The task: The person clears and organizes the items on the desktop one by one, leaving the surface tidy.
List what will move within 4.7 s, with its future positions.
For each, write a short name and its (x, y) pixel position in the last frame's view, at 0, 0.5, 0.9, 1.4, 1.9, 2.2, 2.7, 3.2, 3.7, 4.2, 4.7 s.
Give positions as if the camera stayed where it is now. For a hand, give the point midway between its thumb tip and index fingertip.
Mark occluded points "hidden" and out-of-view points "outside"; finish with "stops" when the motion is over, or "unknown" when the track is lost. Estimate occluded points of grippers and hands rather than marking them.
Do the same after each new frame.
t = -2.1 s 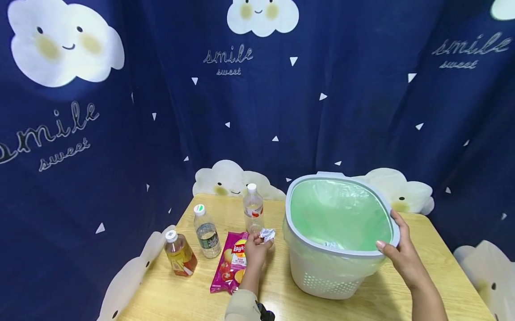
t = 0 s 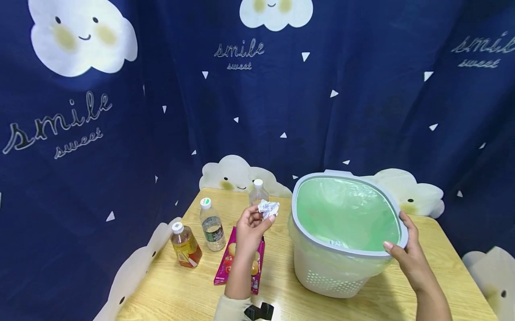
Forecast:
crumpled white paper ball: (269, 209) (274, 199) (284, 188) (295, 173) (311, 164) (316, 159) (325, 161) (336, 163) (345, 166) (342, 181) (341, 188)
left hand: (269, 212) (275, 201) (284, 191) (293, 176) (309, 167) (313, 162) (323, 165) (333, 165) (342, 166) (341, 181) (339, 187)

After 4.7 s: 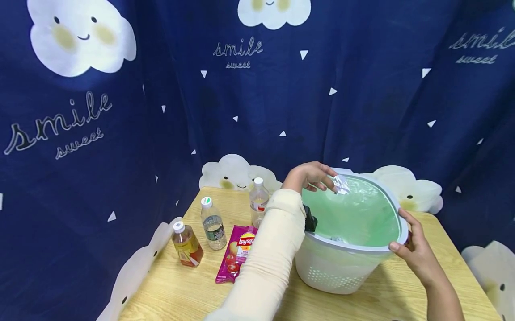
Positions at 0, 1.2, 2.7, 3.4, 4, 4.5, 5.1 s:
left hand: (339, 184) (321, 201) (272, 221) (241, 230) (208, 235) (189, 238) (183, 235)

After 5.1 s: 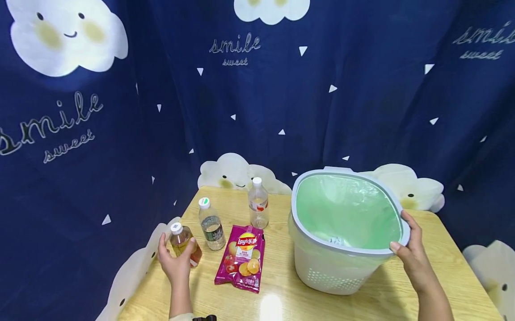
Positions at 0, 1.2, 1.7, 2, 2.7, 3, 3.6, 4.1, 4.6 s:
tea bottle with yellow and red label: (186, 246) (186, 249) (186, 253) (191, 253) (208, 246) (218, 242) (237, 231) (252, 215) (255, 206)
left hand: (180, 236) (182, 238) (182, 242) (189, 240) (207, 233) (219, 230) (235, 218) (249, 202) (252, 193)

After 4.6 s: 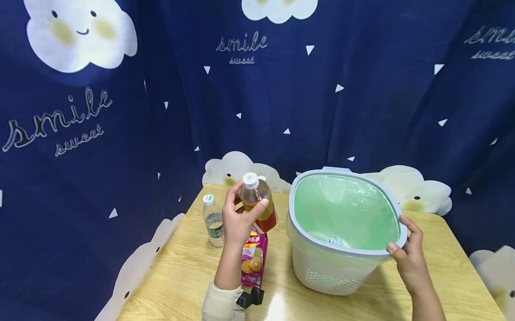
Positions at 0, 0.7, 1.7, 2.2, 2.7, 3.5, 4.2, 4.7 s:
tea bottle with yellow and red label: (258, 203) (262, 182) (279, 160) (297, 156) (311, 157) (326, 168) (341, 183) (331, 235)
left hand: (255, 191) (263, 168) (282, 140) (300, 135) (316, 136) (338, 146) (356, 162) (359, 159)

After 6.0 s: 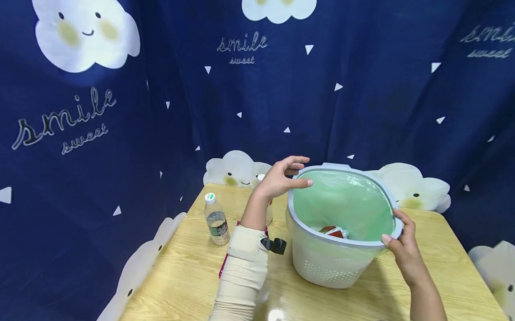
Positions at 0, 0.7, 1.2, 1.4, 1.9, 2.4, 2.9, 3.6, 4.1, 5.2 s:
left hand: (312, 171) (287, 201) (261, 207) (254, 208) (238, 213) (228, 220) (219, 218) (215, 210) stops

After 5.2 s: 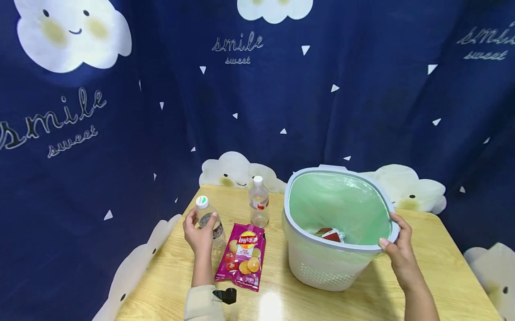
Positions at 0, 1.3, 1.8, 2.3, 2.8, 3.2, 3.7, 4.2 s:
clear water bottle with green label: (211, 225) (229, 217) (235, 207) (247, 200) (258, 189) (265, 177) (269, 163) (283, 160)
left hand: (209, 211) (224, 203) (229, 194) (242, 185) (254, 173) (263, 161) (265, 146) (277, 142)

